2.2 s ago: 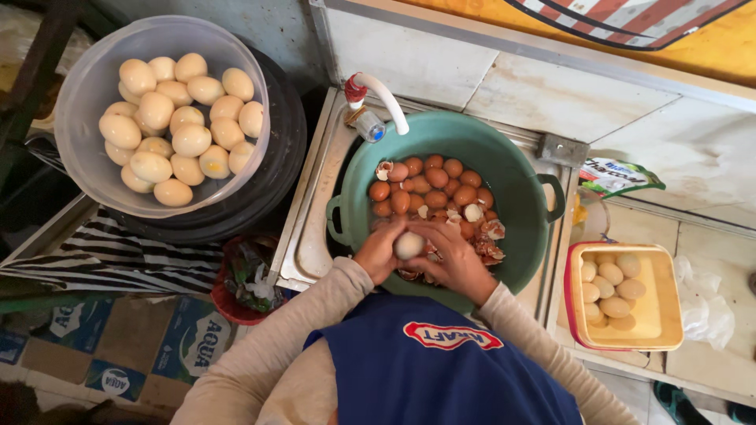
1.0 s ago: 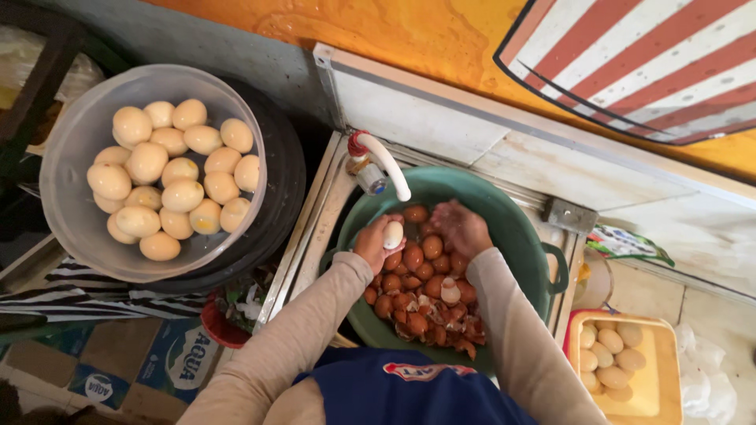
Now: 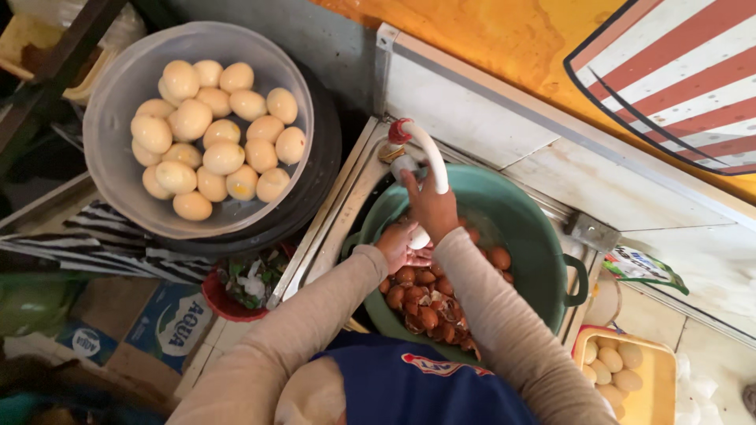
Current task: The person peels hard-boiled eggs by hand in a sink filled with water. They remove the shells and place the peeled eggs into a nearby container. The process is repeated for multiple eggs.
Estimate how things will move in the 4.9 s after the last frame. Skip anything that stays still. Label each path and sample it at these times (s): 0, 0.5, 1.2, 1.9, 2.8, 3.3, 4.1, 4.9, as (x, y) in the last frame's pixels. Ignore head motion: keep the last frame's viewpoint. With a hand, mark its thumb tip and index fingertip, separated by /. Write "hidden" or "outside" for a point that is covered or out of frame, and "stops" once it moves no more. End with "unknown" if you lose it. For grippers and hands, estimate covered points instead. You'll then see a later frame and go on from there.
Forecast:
peeled boiled egg: (418, 237) (435, 228) (448, 213) (475, 293) (635, 356) hidden hidden hidden
hard-boiled egg: hidden hidden hidden hidden hidden (464, 281) (581, 391) (551, 379)
tap knob with blue cap: (405, 169) (414, 174) (414, 174) (433, 177) (418, 171) stops
left hand: (416, 216)/(431, 229) (431, 210)/(446, 214) (413, 207)/(420, 205) (439, 187)/(443, 175) (413, 234)/(416, 229) (455, 291)/(471, 265) (455, 327)/(467, 314) (516, 352)/(527, 344)
right hand: (402, 175)/(424, 159) (451, 207)/(446, 208) (437, 221)/(443, 206) (464, 302)/(474, 282) (625, 349)/(651, 348) (465, 299)/(463, 282) (570, 396)/(593, 381) (543, 412)/(577, 372)

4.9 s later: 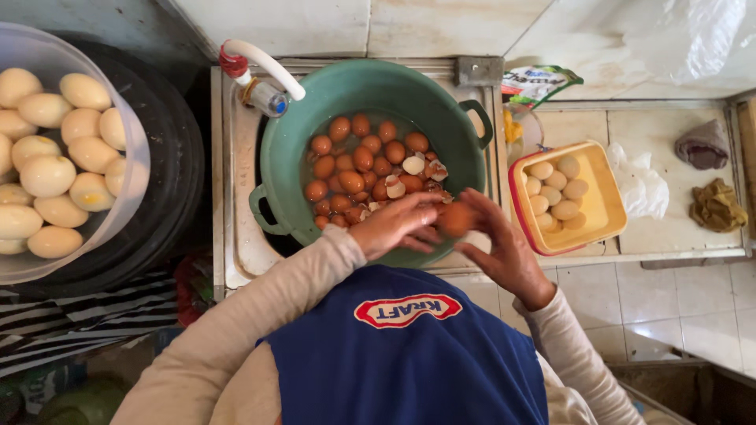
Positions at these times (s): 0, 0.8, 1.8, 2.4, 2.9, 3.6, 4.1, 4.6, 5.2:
hard-boiled egg: (456, 218) (377, 206) (367, 195) (358, 185) (354, 187) (349, 189) (357, 192) (344, 199) (332, 199)
left hand: (425, 214)/(436, 203) (391, 219)/(382, 188) (389, 209)/(375, 175) (382, 204)/(368, 166) (378, 198)/(365, 175) (361, 194)/(358, 173) (367, 198)/(366, 178) (337, 185)/(358, 186) (336, 174)/(344, 175)
right hand: (461, 250)/(473, 200) (400, 216)/(401, 196) (386, 191)/(382, 175) (401, 173)/(393, 163) (375, 179)/(373, 165) (411, 162)/(407, 151) (377, 182)/(375, 171) (412, 155)/(407, 147) (392, 182)/(393, 179)

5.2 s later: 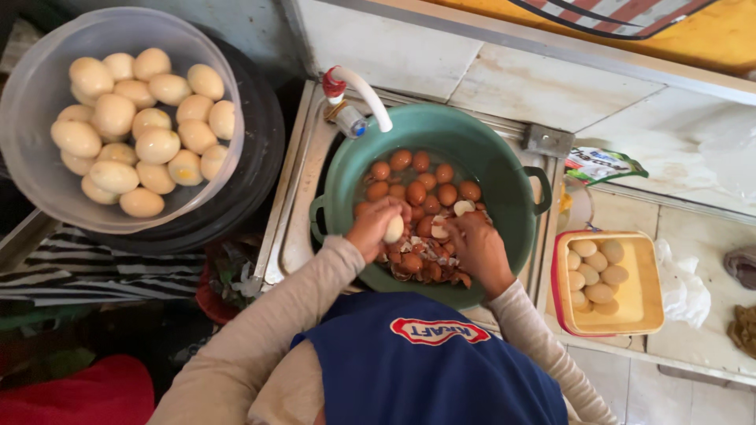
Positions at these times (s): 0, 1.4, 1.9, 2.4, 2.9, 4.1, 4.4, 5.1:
hard-boiled egg: (393, 229) (382, 211) (187, 104) (168, 95) stops
hard-boiled egg: hidden hidden (417, 191) (564, 268) (549, 304) (529, 310) (525, 279) (411, 229)
left hand: (397, 206)/(405, 209) (392, 208)/(390, 193) (192, 105)/(170, 60) (333, 160)/(332, 137) (403, 222)/(410, 203) (411, 248)/(417, 232) (425, 254)/(432, 234) (419, 241)/(410, 215)
right hand: (450, 227)/(451, 224) (388, 167)/(388, 145) (415, 191)/(423, 173) (559, 280)/(571, 259) (532, 310)/(554, 290) (516, 316)/(520, 298) (511, 283)/(523, 269) (418, 236)/(424, 220)

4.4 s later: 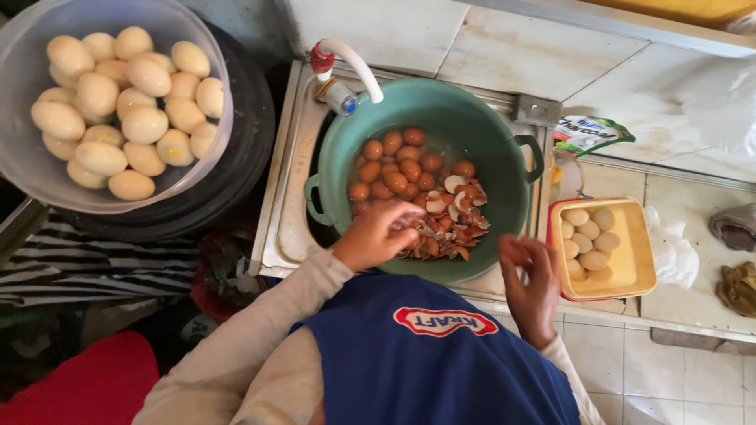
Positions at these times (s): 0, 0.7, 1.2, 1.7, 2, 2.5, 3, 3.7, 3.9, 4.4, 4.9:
hard-boiled egg: (515, 253) (400, 211) (399, 212) (402, 213) (399, 212) (407, 215) (410, 214) (404, 213) (406, 214) (399, 208) (405, 207)
left hand: (416, 235)/(422, 214) (409, 223)/(399, 197) (411, 229)/(398, 194) (411, 225)/(401, 195) (414, 222)/(402, 199) (414, 226)/(410, 201) (413, 222)/(409, 197) (412, 224)/(406, 202) (411, 228)/(411, 202) (407, 218)/(406, 197) (412, 218)/(402, 184)
right hand: (501, 258)/(512, 244) (407, 217)/(413, 202) (411, 204)/(407, 195) (429, 205)/(421, 196) (413, 209)/(412, 199) (430, 207)/(426, 198) (423, 201)/(417, 195) (418, 210)/(417, 195) (422, 205)/(422, 197) (446, 194)/(449, 192) (413, 228)/(412, 188)

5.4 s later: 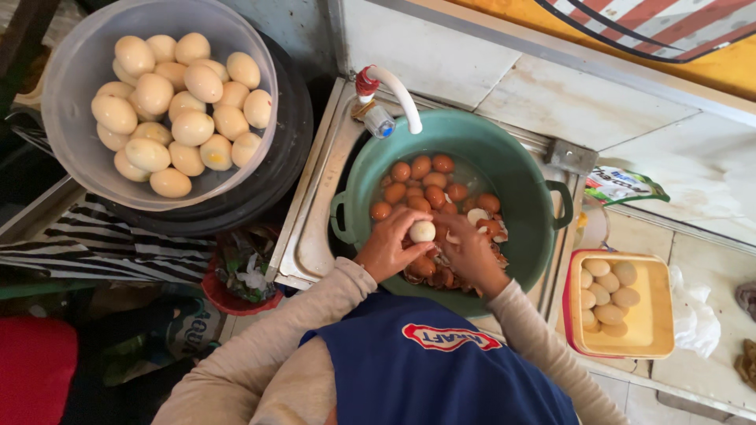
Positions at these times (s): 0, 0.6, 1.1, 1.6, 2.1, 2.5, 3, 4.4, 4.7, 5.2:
hard-boiled egg: (422, 233) (398, 211) (438, 199) (511, 244) (652, 306) (538, 264) (411, 242) hidden hidden hidden
left hand: (432, 242)/(427, 216) (406, 221)/(401, 199) (442, 206)/(440, 187) (393, 207)/(395, 201) (391, 237)/(399, 212) (427, 274)/(441, 248) (419, 252)/(418, 225) (280, 250)/(287, 236) (334, 274)/(342, 259) (408, 268)/(406, 264)
right hand: (442, 238)/(437, 218) (471, 174)/(467, 175) (436, 216)/(440, 178) (495, 247)/(514, 219) (630, 298)/(658, 287) (518, 270)/(550, 236) (413, 266)/(424, 218) (395, 255)/(404, 245) (485, 250)/(482, 234) (434, 250)/(447, 221)

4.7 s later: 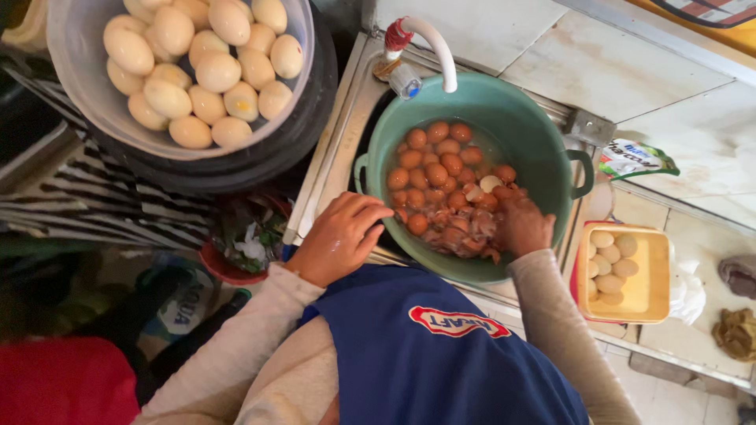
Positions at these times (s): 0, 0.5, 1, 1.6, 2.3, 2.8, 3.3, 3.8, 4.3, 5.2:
pile of broken eggshells: (472, 224) (468, 223) (471, 235) (468, 234) (467, 228) (476, 227) (461, 238) (472, 229) (472, 228) (482, 228)
left hand: (379, 230)/(388, 215) (429, 234)/(425, 231) (432, 205)/(426, 197) (463, 258)/(467, 245) (439, 250)/(441, 226) (441, 244)/(454, 213) (450, 242)/(458, 229) (464, 239)/(467, 213) (451, 246)/(468, 227) (443, 216)/(445, 212)
right hand: (507, 219)/(504, 203) (458, 216)/(474, 187) (473, 246)/(470, 236) (449, 205)/(465, 184) (479, 204)/(483, 194) (502, 218)/(517, 215) (475, 234)/(476, 226) (492, 203)/(517, 178) (485, 214)/(495, 210) (565, 291)/(597, 285)

